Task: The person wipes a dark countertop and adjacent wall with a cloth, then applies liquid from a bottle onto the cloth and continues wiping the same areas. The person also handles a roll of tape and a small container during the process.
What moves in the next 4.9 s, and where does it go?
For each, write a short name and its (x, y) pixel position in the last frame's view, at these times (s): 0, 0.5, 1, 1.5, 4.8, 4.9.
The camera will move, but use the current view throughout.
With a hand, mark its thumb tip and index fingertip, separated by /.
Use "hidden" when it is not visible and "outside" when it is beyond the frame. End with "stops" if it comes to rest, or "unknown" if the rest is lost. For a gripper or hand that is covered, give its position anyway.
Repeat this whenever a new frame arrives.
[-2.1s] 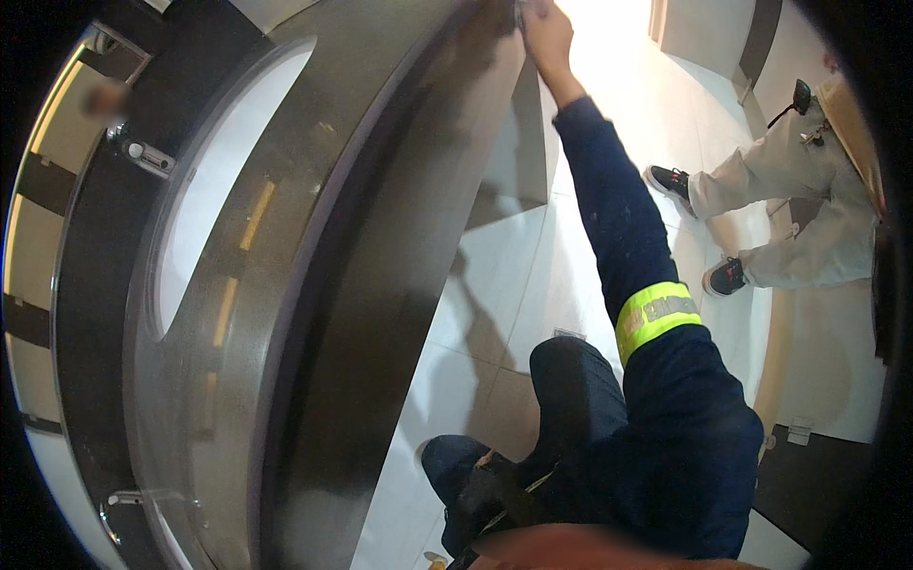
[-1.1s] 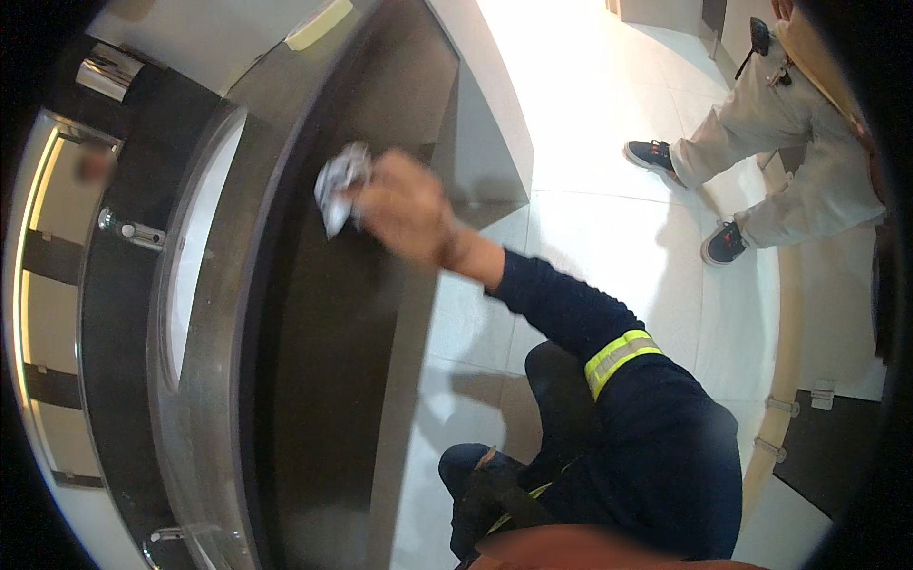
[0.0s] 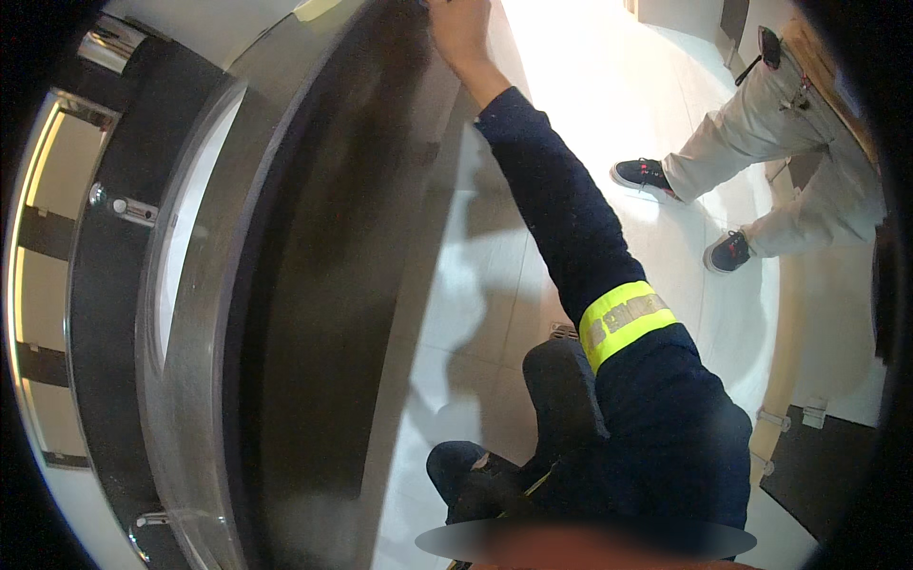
crumpled stained white cloth: outside outside (459, 37) (449, 11) (457, 14) (448, 27)
right hand: outside outside (454, 38)/(455, 35) (448, 11)/(451, 4) (459, 9)/outside (449, 10)/outside

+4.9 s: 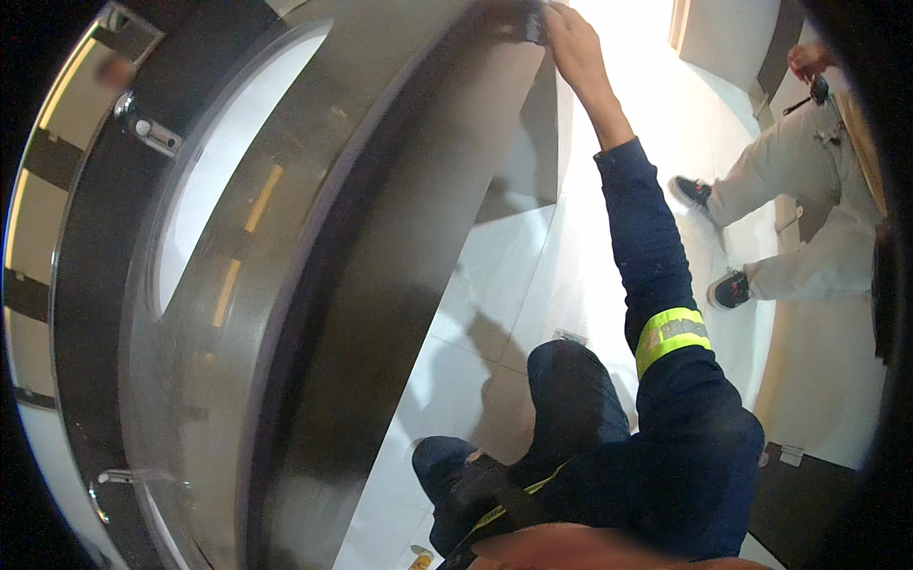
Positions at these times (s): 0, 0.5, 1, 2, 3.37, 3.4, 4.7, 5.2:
crumpled stained white cloth: (535, 23) (259, 345) (398, 310) (185, 529) hidden hidden hidden outside
right hand: (542, 7)/outside (342, 299)/(325, 286) (418, 270)/(412, 246) (531, 119)/(508, 113) unknown

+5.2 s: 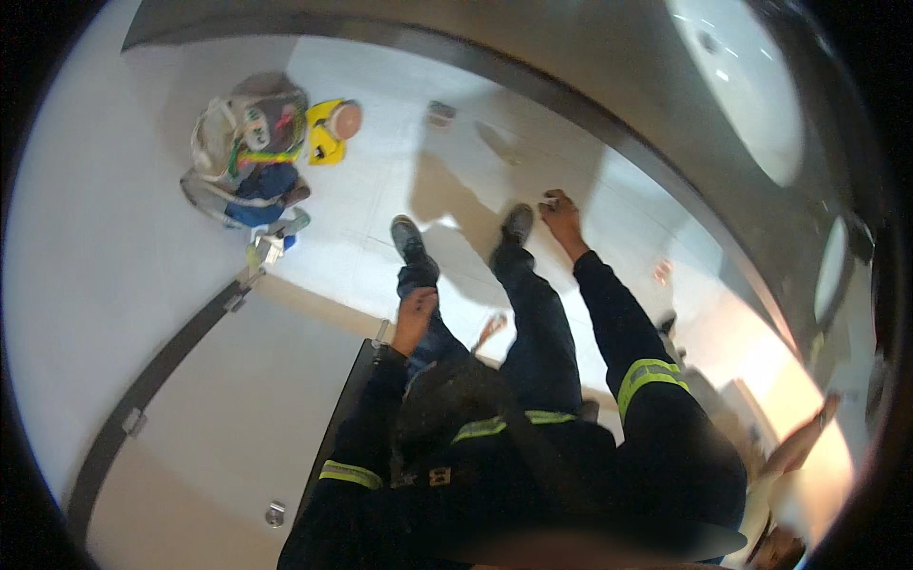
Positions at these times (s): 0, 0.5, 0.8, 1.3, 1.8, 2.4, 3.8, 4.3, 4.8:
crumpled stained white cloth: (551, 204) (531, 157) (505, 160) (315, 263) (332, 180) (330, 137) stops
plastic bottle of yellow liquid: (511, 154) (514, 154) (494, 162) (312, 263) (299, 255) (313, 231) (232, 225) (514, 224) (765, 231)
left hand: (433, 297)/(431, 292) (467, 289)/(465, 283) (444, 280)/(436, 269) (349, 261)/(317, 242) (318, 249)/(299, 246) (333, 222)/(313, 228) (259, 219)/(233, 188) (508, 215)/(489, 161) (727, 206)/(730, 167)
right hand: (539, 203)/(545, 193) (524, 163)/(528, 148) (504, 168)/(501, 155) (328, 271)/(312, 255) (325, 186)/(329, 180) (334, 138)/(326, 132) (677, 305)/(675, 304) (654, 309)/(656, 307) (734, 364)/(733, 365)

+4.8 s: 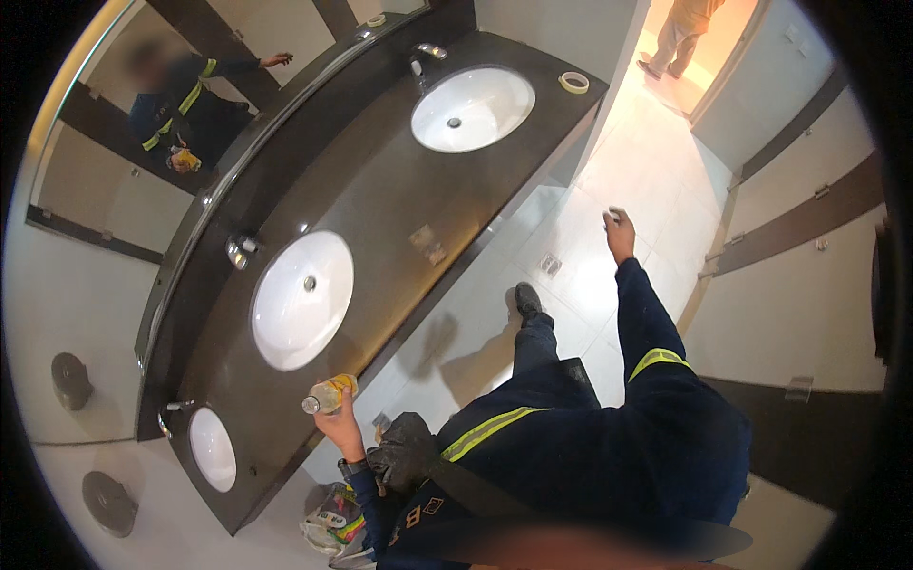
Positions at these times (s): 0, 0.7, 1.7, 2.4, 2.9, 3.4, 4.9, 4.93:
plastic bottle of yellow liquid: (330, 395) (358, 226) (355, 211) stops
roll of masking tape: (573, 83) (576, 83) (442, 205) stops
left hand: (342, 390)/(324, 384) (359, 236)/(344, 237) (478, 439)/(474, 443) (511, 492)/(517, 489) (488, 485)/(492, 482) (455, 490)/(458, 487) (474, 553)/(470, 551) (471, 554)/(468, 552)
right hand: (600, 213)/(605, 208) (568, 107)/(575, 99) (570, 262)/(570, 257) (575, 337)/(572, 333) (564, 316)/(564, 318) (426, 284)/(422, 275) (325, 518)/(321, 514) (327, 519)/(323, 515)

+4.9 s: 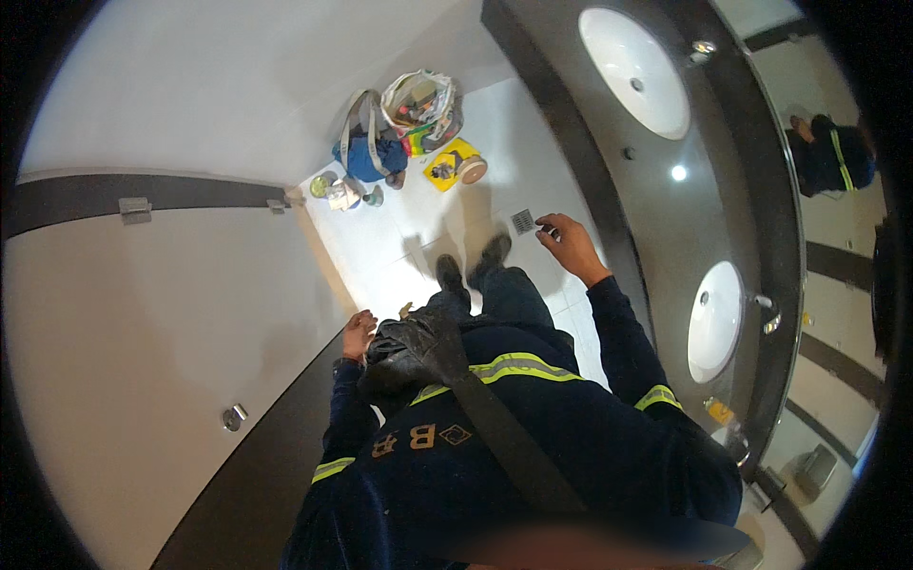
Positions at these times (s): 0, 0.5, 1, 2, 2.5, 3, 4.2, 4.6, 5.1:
crumpled stained white cloth: (445, 168) (445, 168) (459, 176) (618, 201) (647, 226) (649, 243) (701, 241) (677, 222) (659, 242)
left hand: (373, 321)/(371, 310) (382, 300)/(378, 298) (415, 277)/(404, 268) (533, 163)/(543, 152) (630, 158)/(646, 143) (617, 194)/(628, 186) (710, 208)/(713, 221) (714, 203)/(714, 213) (672, 234)/(670, 235)
right hand: (540, 234)/(540, 223) (491, 212)/(495, 212) (442, 191)/(438, 186) (639, 207)/(648, 214) (636, 233)/(658, 232) (659, 257)/(658, 257) (716, 284)/(717, 277) (689, 246)/(678, 228) (667, 252)/(675, 252)

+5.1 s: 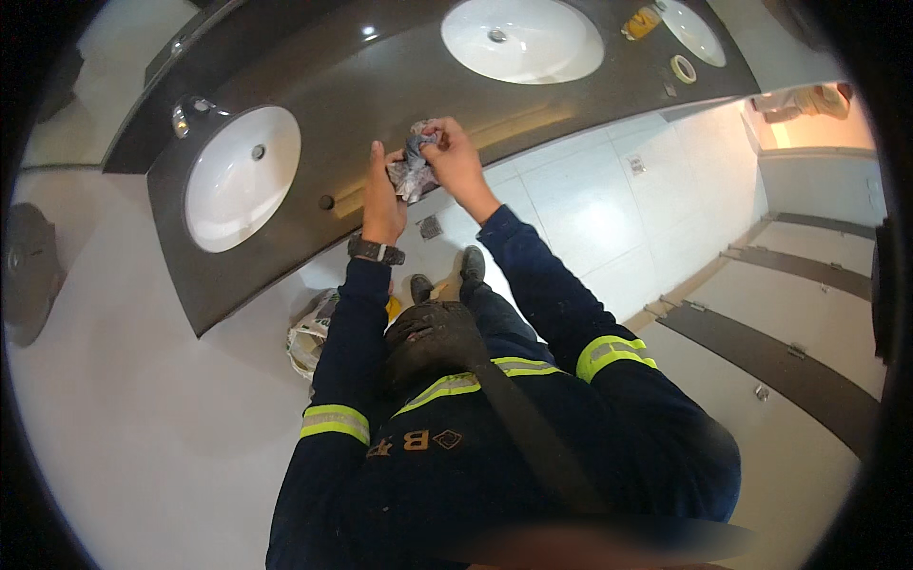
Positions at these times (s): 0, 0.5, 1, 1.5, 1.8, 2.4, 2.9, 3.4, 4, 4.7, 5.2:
crumpled stained white cloth: (414, 162) (447, 155) (441, 150) (492, 141) (534, 134) (492, 156) (420, 166) (638, 99) (616, 105) (272, 260) (326, 216)
left hand: (400, 153)/(404, 150) (410, 161)/(410, 153) (416, 142)/(432, 143) (415, 171)/(410, 157) (374, 268)/(374, 257) (346, 288)/(347, 279) (382, 238)/(380, 226) (466, 183)/(460, 177) (476, 222)/(470, 212) (383, 385)/(381, 375) (419, 376)/(415, 367)
right hand: (425, 151)/(424, 137) (466, 142)/(466, 133) (449, 133)/(454, 122) (514, 133)/(510, 130) (513, 144)/(514, 133) (471, 159)/(468, 148) (414, 196)/(406, 168) (629, 121)/(628, 95) (608, 133)/(607, 98) (300, 280)/(265, 275) (360, 234)/(317, 232)

